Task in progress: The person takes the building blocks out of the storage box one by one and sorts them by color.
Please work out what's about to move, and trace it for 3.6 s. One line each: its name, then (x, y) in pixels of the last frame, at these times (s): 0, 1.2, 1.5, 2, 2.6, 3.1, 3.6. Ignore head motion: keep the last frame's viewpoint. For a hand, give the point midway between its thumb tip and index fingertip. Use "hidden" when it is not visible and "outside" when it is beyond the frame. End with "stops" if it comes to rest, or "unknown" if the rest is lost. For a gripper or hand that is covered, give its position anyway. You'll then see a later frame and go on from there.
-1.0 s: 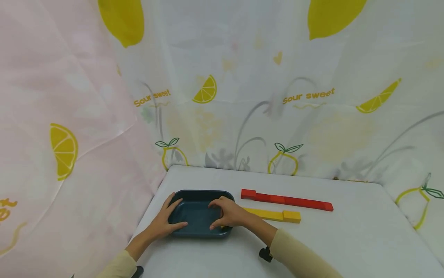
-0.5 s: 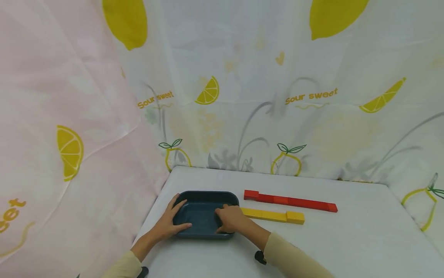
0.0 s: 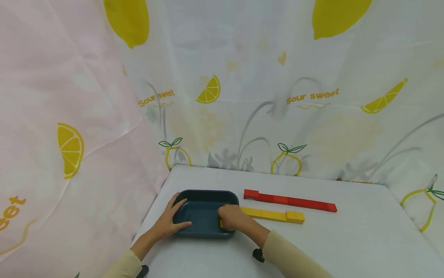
small yellow cube block: (222, 224) (217, 212) (228, 212) (270, 207) (307, 209) (311, 219) (308, 218)
right hand: (217, 224) (209, 216) (219, 215) (262, 210) (300, 210) (304, 220) (301, 221)

